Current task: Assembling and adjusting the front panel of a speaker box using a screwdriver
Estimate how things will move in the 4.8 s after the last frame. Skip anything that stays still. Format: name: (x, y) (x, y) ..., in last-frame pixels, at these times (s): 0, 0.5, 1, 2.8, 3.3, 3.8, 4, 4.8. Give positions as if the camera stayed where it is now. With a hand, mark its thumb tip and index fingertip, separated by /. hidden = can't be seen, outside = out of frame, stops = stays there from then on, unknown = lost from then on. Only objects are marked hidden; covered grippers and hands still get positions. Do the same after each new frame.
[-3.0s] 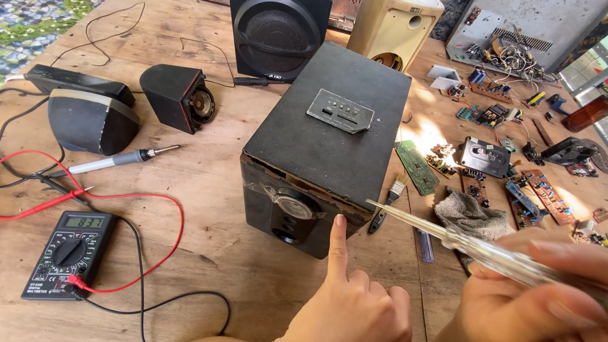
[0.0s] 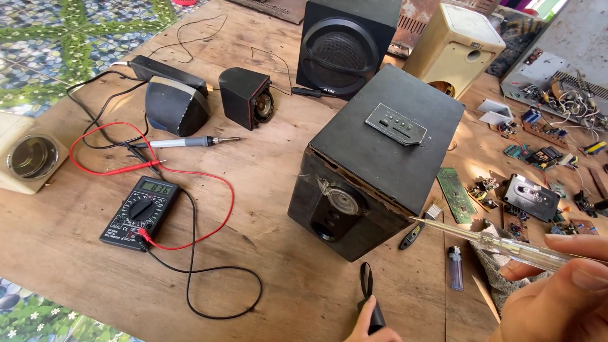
clear-handled tester screwdriver: (513, 249) (525, 249) (519, 252) (496, 242) stops
black cylindrical flashlight with strap: (372, 315) (394, 320) (420, 326) hidden hidden (259, 328) (267, 316) (273, 294)
right hand: (601, 265)/(569, 252) outside/(581, 246) (604, 274)/(570, 250) (596, 269)/(552, 253) (591, 265)/(553, 253) (589, 267)/(548, 252) (586, 265)/(548, 252) (592, 265)/(546, 245)

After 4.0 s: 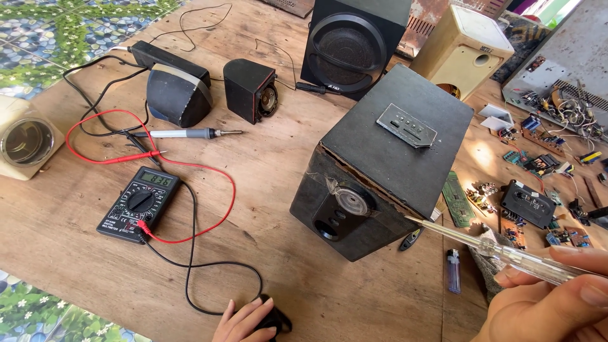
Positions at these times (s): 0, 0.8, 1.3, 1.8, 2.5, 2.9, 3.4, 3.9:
clear-handled tester screwdriver: (505, 252) (507, 253) (536, 215) (481, 188) (547, 178) (525, 160) (522, 176) (547, 175)
black cylindrical flashlight with strap: (266, 316) (281, 296) stops
left hand: (269, 340)/(272, 331) outside (385, 160)/(376, 127) (392, 197)/(365, 135) (381, 184)/(370, 114) (382, 197)/(380, 115) (383, 196)/(380, 114) (398, 207)/(377, 113)
right hand: (606, 282)/(561, 266) outside/(560, 259) (601, 220)/(585, 226) (518, 196)/(522, 189) (584, 190)/(588, 189) (558, 175)/(557, 170) (565, 177)/(549, 185) (589, 195)/(574, 192)

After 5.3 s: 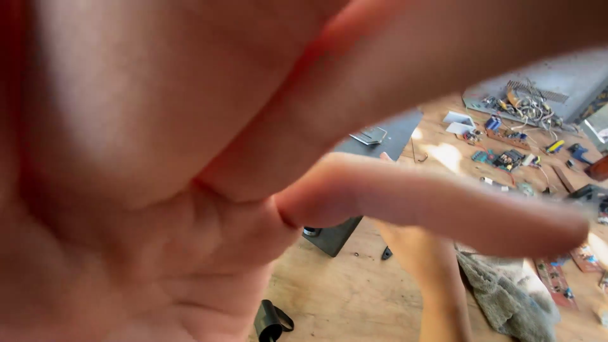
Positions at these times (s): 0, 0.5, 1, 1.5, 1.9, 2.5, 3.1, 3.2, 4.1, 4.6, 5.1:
right hand: (365, 201)/(378, 181) (363, 198)/(381, 179) (359, 209)/(368, 175) stops

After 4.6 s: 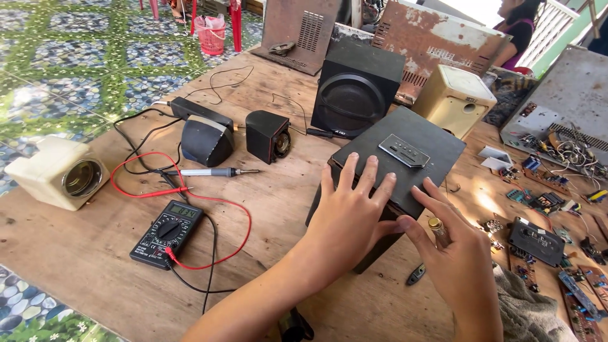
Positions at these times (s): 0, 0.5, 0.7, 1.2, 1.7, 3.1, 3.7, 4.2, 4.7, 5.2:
clear-handled tester screwdriver: (440, 232) (440, 231) (439, 232) (438, 231) (449, 238) (449, 305) (450, 279) (507, 307) (548, 313) (446, 237)
right hand: (405, 222)/(413, 194) (405, 222)/(413, 194) (405, 222)/(414, 194) (404, 221)/(413, 193) (413, 214)/(424, 193) (483, 312)/outside (479, 299)/(482, 338) (496, 330)/(515, 321) outside/(544, 300) (427, 231)/(438, 219)

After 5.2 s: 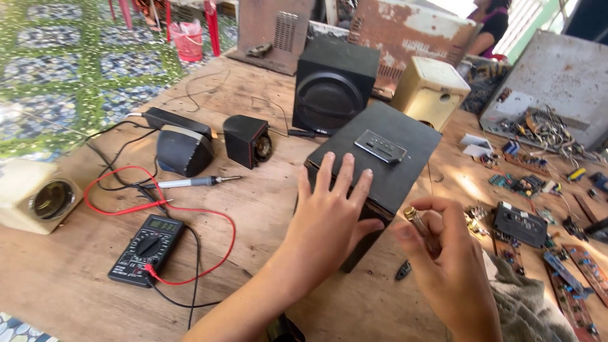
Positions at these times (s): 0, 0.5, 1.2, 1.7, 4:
clear-handled tester screwdriver: (423, 231) (413, 218) (414, 235) (410, 235) (418, 234)
left hand: (382, 225)/(367, 171) (383, 225)/(367, 172) (381, 228)/(389, 218) stops
right hand: (404, 227)/(415, 213) (419, 224)/(418, 209) (399, 230)/(410, 223) (397, 231)/(402, 224) unknown

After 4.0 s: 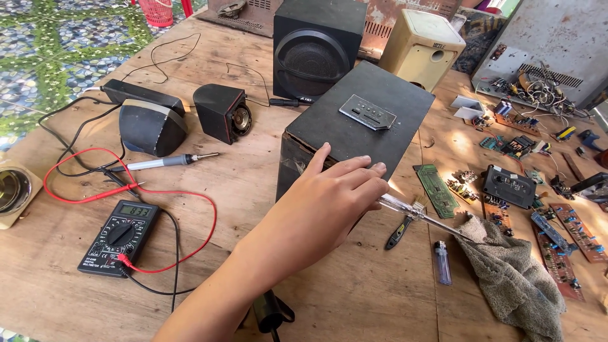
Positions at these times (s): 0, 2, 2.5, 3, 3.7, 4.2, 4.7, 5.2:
clear-handled tester screwdriver: (413, 212) (413, 211) (413, 209) (414, 207) (411, 189) (470, 183) (413, 180) (405, 184)
left hand: (374, 207)/(380, 196) (373, 208)/(382, 194) (373, 207)/(381, 193) (367, 203)/(378, 195) (375, 198)/(378, 167) (353, 202)/(361, 172) (343, 192)/(359, 172) (334, 187)/(358, 172)

